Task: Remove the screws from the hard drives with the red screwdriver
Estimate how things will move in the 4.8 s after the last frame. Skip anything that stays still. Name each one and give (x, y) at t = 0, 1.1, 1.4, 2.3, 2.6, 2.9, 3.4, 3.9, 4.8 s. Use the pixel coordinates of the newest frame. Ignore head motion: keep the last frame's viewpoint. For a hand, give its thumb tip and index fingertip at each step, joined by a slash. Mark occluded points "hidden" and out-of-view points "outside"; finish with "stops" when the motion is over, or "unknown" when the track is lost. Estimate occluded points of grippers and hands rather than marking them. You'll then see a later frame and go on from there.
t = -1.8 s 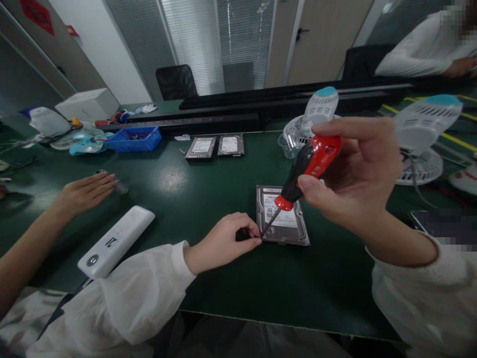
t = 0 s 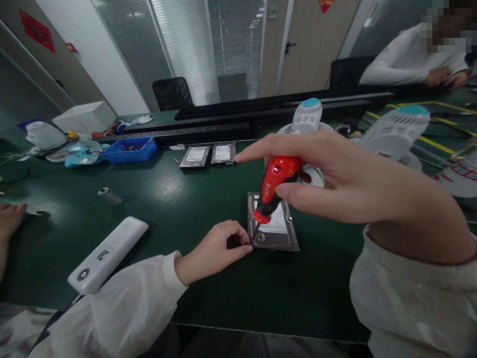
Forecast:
right hand: (263, 186)/(238, 165) (263, 188)/(251, 171) (260, 189)/(257, 178) (267, 184)/(256, 172) (255, 190)/(256, 171) (269, 196)/(251, 174) (268, 186)/(254, 173) (264, 180)/(273, 178) (263, 179)/(275, 178)

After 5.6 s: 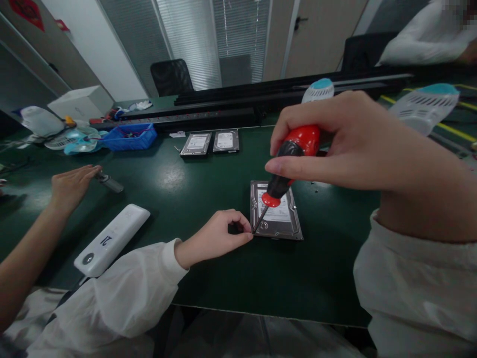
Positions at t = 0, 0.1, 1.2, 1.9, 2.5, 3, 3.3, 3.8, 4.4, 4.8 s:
red and black screwdriver: (285, 172) (287, 172) (290, 179) (297, 183) (295, 184) (297, 183) (293, 183) (290, 180) (287, 179) (287, 182)
right hand: (264, 166)/(282, 162) (270, 175)/(280, 162) (281, 159)/(280, 160) (287, 161)/(281, 169) (282, 175)/(282, 169) (294, 174)/(282, 170) (280, 162)/(284, 166) (286, 164)/(278, 168) (276, 158)/(272, 156) (279, 170)/(267, 157)

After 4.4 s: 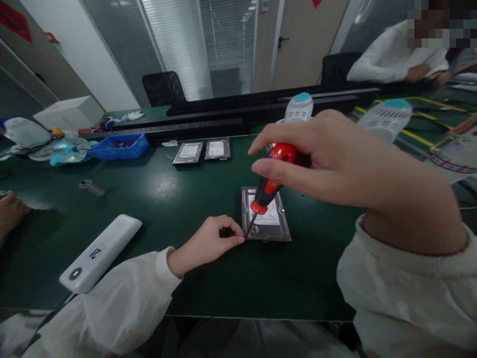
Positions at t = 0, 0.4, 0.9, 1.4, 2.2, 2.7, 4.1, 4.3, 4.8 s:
right hand: (256, 168)/(255, 165) (259, 178)/(251, 166) (264, 179)/(249, 171) (254, 184)/(260, 177) (262, 168)/(248, 174) (246, 185)/(290, 183) (264, 172)/(251, 165) (260, 173)/(258, 164) (250, 185)/(260, 171)

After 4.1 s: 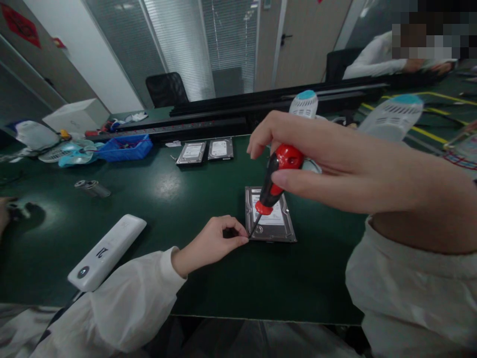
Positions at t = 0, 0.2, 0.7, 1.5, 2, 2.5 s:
right hand: (270, 172)/(256, 165) (266, 173)/(263, 164) (256, 185)/(266, 171) (258, 179)/(260, 160) (269, 182)/(253, 159) (257, 177)/(261, 165)

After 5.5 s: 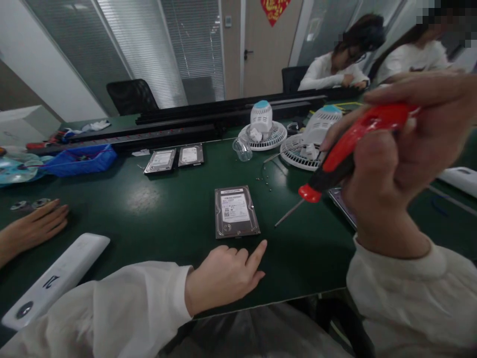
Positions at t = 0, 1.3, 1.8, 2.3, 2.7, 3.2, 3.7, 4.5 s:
red and black screwdriver: (339, 163) (291, 180) (285, 177) (286, 179) (289, 176) (296, 177) (302, 182) (287, 179)
left hand: (262, 274)/(265, 242) (257, 266)/(263, 235) (257, 264)/(263, 234) stops
right hand: (362, 138)/(360, 101) (303, 177)/(299, 139) (296, 168)/(282, 138) (286, 170)/(275, 149) (301, 165)/(279, 140) (312, 179)/(283, 141) (300, 176)/(313, 160) (291, 172)/(278, 161)

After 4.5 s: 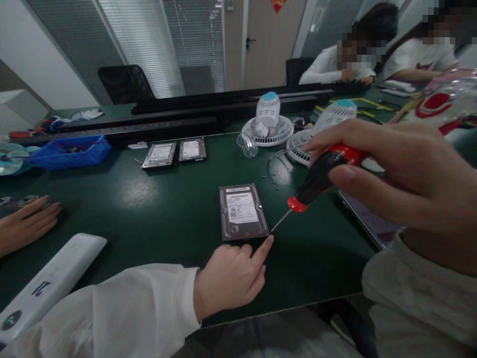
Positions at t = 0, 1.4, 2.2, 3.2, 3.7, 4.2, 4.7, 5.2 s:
right hand: (326, 175)/(304, 160) (317, 174)/(307, 136) (346, 181)/(311, 119) (330, 182)/(309, 129) (353, 175)/(317, 132) (322, 176)/(318, 128) (331, 175)/(322, 118) (345, 170)/(333, 118)

